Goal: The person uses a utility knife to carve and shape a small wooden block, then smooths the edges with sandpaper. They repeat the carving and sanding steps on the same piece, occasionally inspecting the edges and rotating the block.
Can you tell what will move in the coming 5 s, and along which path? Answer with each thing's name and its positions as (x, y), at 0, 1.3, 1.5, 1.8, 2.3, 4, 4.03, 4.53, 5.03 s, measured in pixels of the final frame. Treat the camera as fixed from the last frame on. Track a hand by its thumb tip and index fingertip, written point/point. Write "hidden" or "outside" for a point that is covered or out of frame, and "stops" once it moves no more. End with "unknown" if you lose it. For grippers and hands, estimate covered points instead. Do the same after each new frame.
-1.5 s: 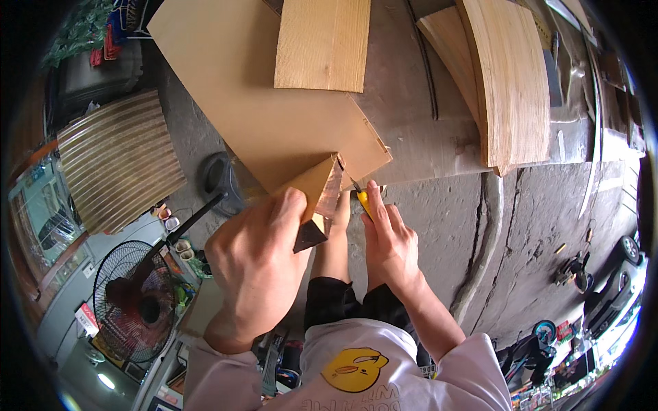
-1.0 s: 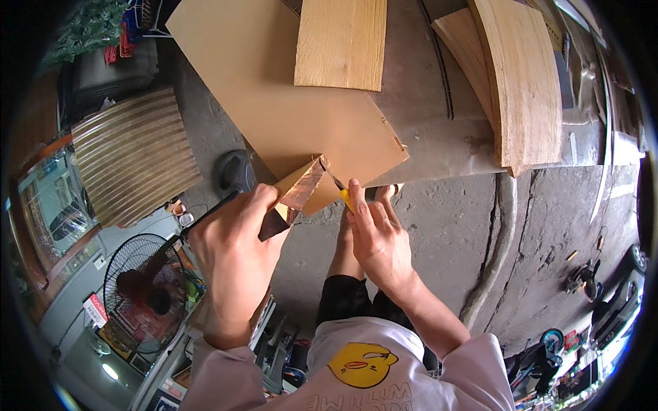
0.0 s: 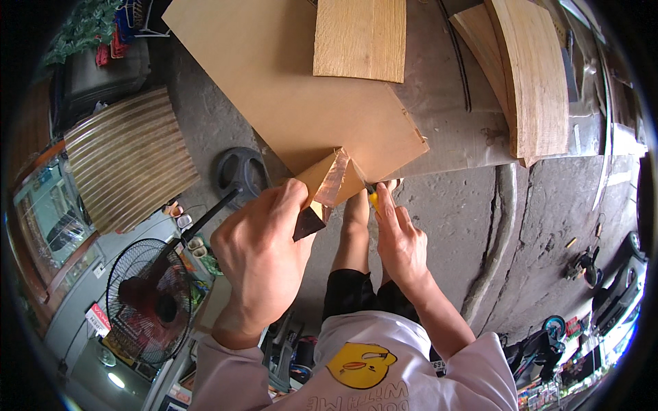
yellow utility knife: (374, 201) (384, 207) (375, 201) (366, 190) (368, 194) (370, 204) (367, 201) (376, 199) (367, 188)
right hand: (385, 220)/(385, 185) (388, 219)/(391, 186) (379, 211)/(383, 177) (376, 206)/(376, 169) (384, 216)/(379, 175) (376, 220)/(382, 183) (371, 215)/(377, 178) (381, 214)/(385, 177) (366, 209)/(373, 170)

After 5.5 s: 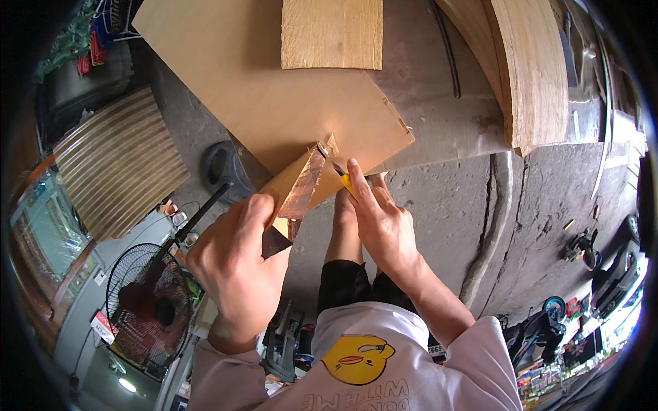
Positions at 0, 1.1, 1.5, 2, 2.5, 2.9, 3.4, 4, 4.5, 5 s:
small wooden block: (293, 196) (295, 196) (296, 195) (294, 196) (222, 192) (244, 206) (273, 208) (260, 196) (252, 191) (259, 207)
yellow utility knife: (347, 184) (358, 179) (352, 184) (370, 196) (453, 118) (453, 98) stops
dark gray sandpaper: (570, 62) (570, 62) (570, 62) (570, 62) (570, 62) (570, 62) (570, 62) (570, 62) (567, 65) (338, 150)
left hand: (287, 214)/(269, 202) (289, 214)/(272, 201) (289, 218)/(273, 199) (287, 216)/(268, 200) (231, 227)/(187, 225) (259, 264)/(250, 259) (306, 287)/(311, 277) (263, 257)/(242, 247) (245, 226)/(217, 203) (261, 243)/(240, 213)
right hand: (365, 204)/(356, 162) (363, 199)/(364, 155) (362, 201)/(361, 159) (374, 214)/(381, 173) (447, 132)/(463, 95) (331, 196)/(333, 138) (362, 170)/(330, 171) (375, 176)/(338, 172) (561, 76)/(569, 76) (353, 187)/(348, 122)

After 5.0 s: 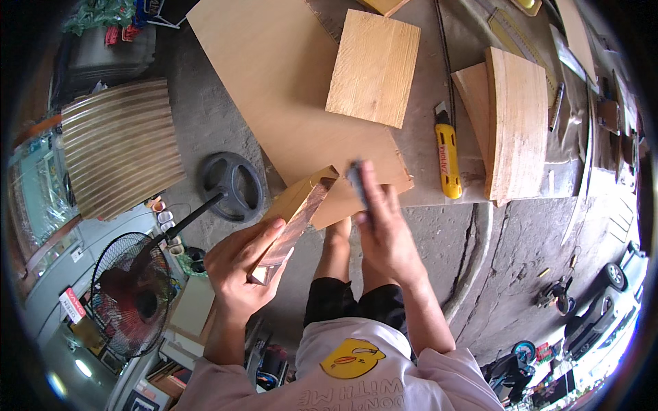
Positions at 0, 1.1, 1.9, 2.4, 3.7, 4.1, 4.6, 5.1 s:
small wooden block: (291, 219) (284, 218) (286, 222) (284, 223) (287, 217) (282, 225) (278, 230) (292, 228)
dark gray sandpaper: (358, 185) (315, 213) (339, 171) (328, 185) (351, 168) (372, 135) (402, 106) (389, 96)
left hand: (283, 249)/(280, 221) (274, 249)/(264, 231) (279, 252)/(267, 235) (280, 254)/(269, 233) (306, 260)/(293, 238) (283, 254)/(269, 236) (282, 266)/(256, 255) (297, 262)/(275, 256)
right hand: (361, 216)/(368, 165) (317, 232)/(314, 186) (336, 204)/(333, 157) (324, 221)/(320, 174) (348, 197)/(328, 160) (364, 167)/(348, 123) (380, 139)/(386, 87) (311, 259)/(308, 212)

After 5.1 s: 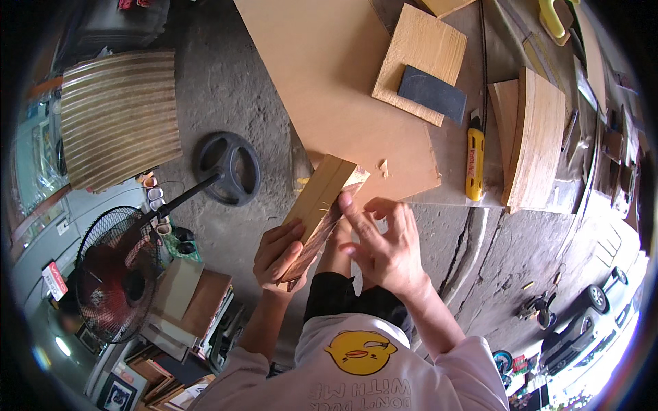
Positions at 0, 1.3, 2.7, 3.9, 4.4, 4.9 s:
small wooden block: (319, 214) (334, 220) (293, 187) (361, 225) stops
yellow utility knife: (474, 159) (474, 159) (475, 151) (383, 225) (382, 220) (386, 218)
left hand: (318, 250)/(300, 243) (308, 252)/(293, 214) (311, 202)/(299, 180) (345, 241)/(356, 211) (353, 240)/(356, 215) (348, 237)/(349, 216)
right hand: (338, 248)/(344, 197) (361, 231)/(351, 206) (465, 171)/(487, 149) (377, 236)/(394, 216) (380, 229)/(395, 207) (384, 230)/(395, 206)

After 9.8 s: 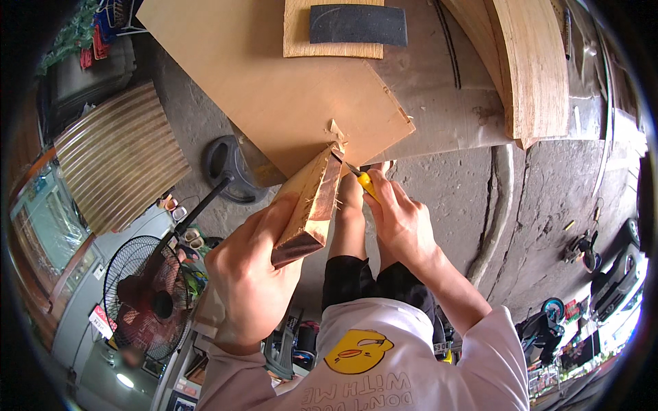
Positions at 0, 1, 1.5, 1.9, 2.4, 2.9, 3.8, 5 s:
small wooden block: (307, 209) (311, 199) stops
yellow utility knife: (367, 184) (370, 177) (371, 181) (381, 188) (370, 176) (379, 182) stops
left hand: (300, 227)/(288, 200) (307, 223)/(292, 189) (308, 224)/(293, 189) (306, 223)/(290, 188) (307, 225)/(292, 190) (300, 221)/(290, 193) (304, 221)/(291, 188) (313, 224)/(295, 190)
right hand: (370, 197)/(373, 172) (373, 192)/(376, 161) (374, 194)/(380, 158) (384, 199)/(390, 177) (372, 190)/(378, 159) (379, 198)/(384, 168) (375, 193)/(382, 168) (376, 194)/(378, 160)

